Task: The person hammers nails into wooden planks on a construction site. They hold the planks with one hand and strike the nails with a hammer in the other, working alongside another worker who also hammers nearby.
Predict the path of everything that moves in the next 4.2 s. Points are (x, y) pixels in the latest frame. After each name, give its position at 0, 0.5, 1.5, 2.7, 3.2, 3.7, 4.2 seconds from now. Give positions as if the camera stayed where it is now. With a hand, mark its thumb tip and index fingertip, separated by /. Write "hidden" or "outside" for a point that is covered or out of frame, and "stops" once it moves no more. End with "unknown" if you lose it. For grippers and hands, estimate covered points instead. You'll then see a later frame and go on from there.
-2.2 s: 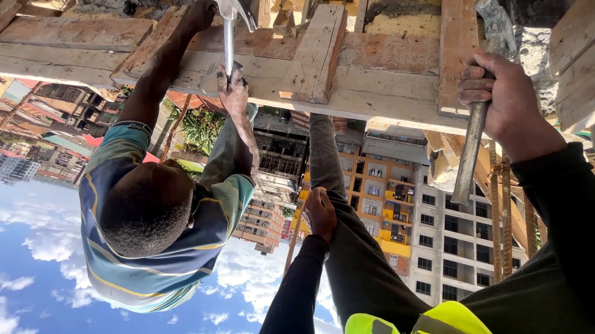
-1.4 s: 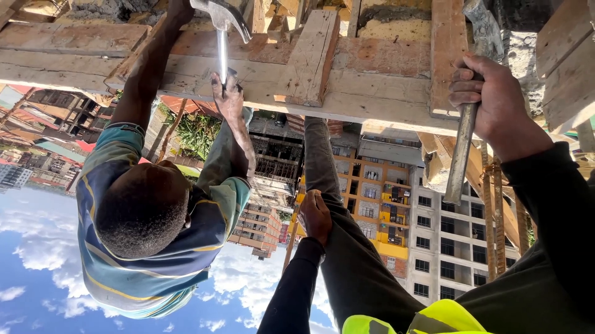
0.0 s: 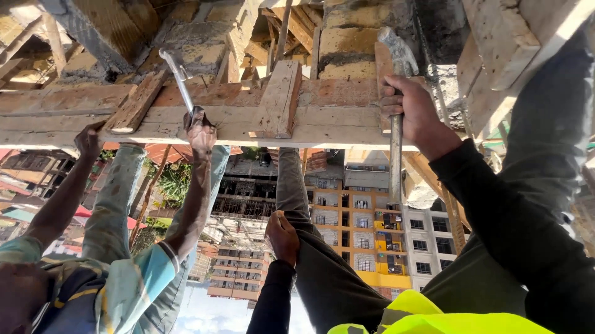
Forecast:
left hand: (278, 214)/(284, 213) (234, 157)/(238, 140) (287, 210)/(290, 210) (287, 213)/(291, 213) stops

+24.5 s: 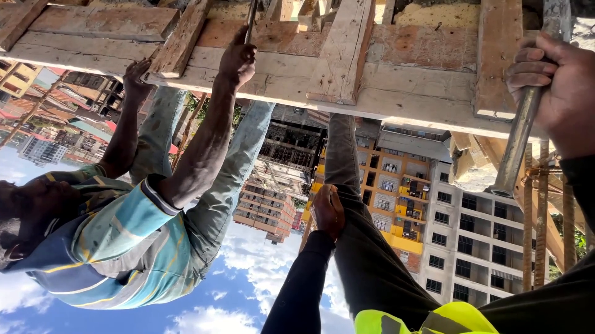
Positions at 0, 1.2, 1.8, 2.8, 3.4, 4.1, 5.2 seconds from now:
steel claw hammer: (534, 86) (531, 36) (511, 36) (517, 18) (532, 7) outside outside
nail: hidden (423, 45) outside outside (479, 3) outside outside
left hand: (333, 191)/(336, 193) (422, 39)/(419, 53) outside/(474, 1) (486, 4)/(480, 5) (482, 8)/(478, 6) (484, 10)/(482, 4) (394, 98)/(387, 119)
right hand: (539, 35)/(529, 41) (521, 39)/(510, 58) (504, 44)/(492, 72) (516, 33)/(494, 63) (523, 33)/(500, 64) (517, 34)/(497, 60) (548, 19)/(520, 45)

